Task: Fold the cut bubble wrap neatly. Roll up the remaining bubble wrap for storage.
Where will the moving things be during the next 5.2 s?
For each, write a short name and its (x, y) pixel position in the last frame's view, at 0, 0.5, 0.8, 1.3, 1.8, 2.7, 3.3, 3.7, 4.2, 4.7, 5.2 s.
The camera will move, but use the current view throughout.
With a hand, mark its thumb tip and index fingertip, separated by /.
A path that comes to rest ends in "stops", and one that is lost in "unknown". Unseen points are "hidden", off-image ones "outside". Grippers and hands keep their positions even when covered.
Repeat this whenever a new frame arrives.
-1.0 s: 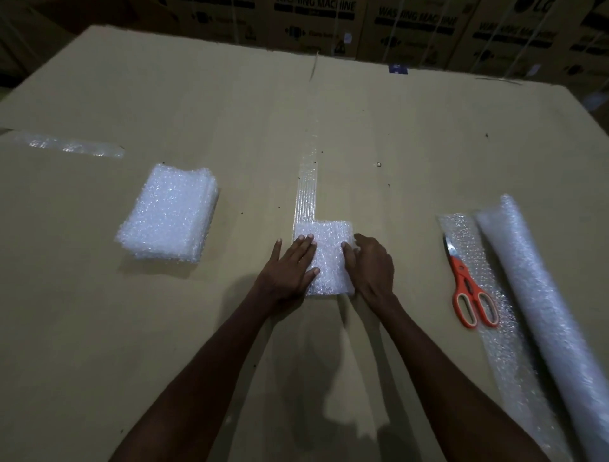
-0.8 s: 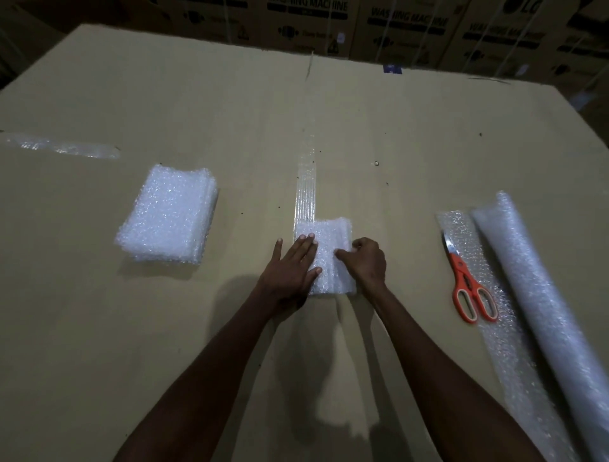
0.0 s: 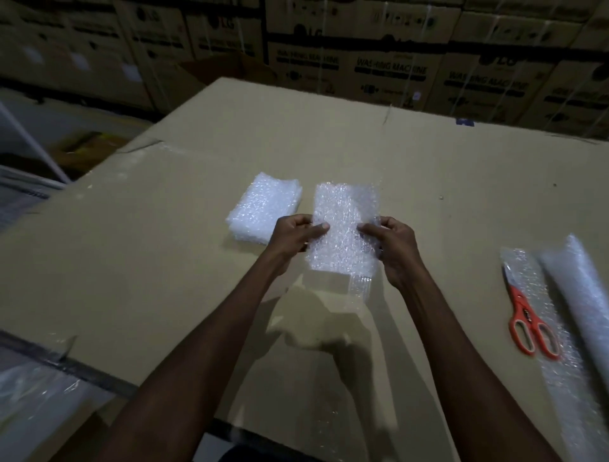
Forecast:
folded bubble wrap piece: (343, 230) (265, 192) (267, 193) (263, 199) (268, 209) (272, 204) stops
orange-handled scissors: (523, 310) (523, 310) (523, 310) (523, 310) (523, 310) (523, 310) (523, 310) (521, 306) (465, 316) (429, 341) (436, 339)
bubble wrap roll: (590, 310) (590, 310) (590, 310) (590, 310) (590, 310) (590, 310) (590, 310) (590, 310) (590, 310) (590, 310) outside
left hand: (328, 227)/(323, 226) (251, 192)/(247, 193) (255, 191)/(247, 192) (255, 188)/(252, 175) (261, 208)/(265, 192) (277, 190)/(283, 179) (415, 265)/(406, 245) (474, 306)/(452, 278) (452, 322)/(436, 290) (413, 351)/(405, 313) (555, 354)/(540, 313)
right hand: (356, 229)/(364, 223) (285, 199)/(294, 197) (285, 198)/(295, 199) (275, 190)/(288, 182) (268, 212)/(287, 196) (299, 197)/(319, 184) (456, 278)/(469, 268) (518, 332)/(534, 329) (468, 348)/(475, 329) (438, 374)/(445, 345) outside

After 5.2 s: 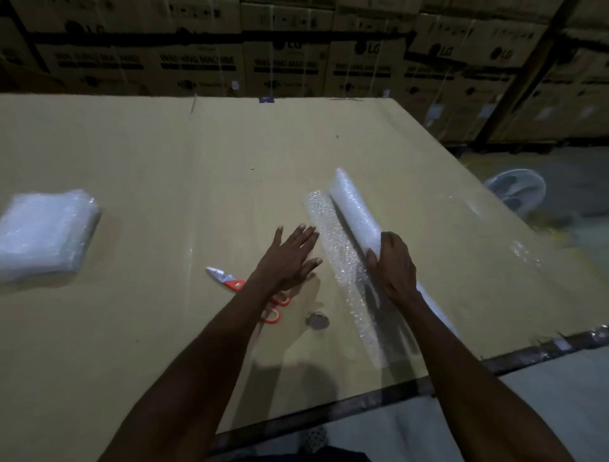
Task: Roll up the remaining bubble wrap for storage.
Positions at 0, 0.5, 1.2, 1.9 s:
bubble wrap roll: (383, 252) (364, 255) (323, 253) (254, 214)
left hand: (319, 257)/(314, 233) (344, 238)/(356, 217) (295, 263)/(299, 221) (215, 228)/(215, 200)
right hand: (372, 252)/(383, 248) (355, 256)/(370, 246) (326, 272)/(329, 239) (272, 235)/(267, 210)

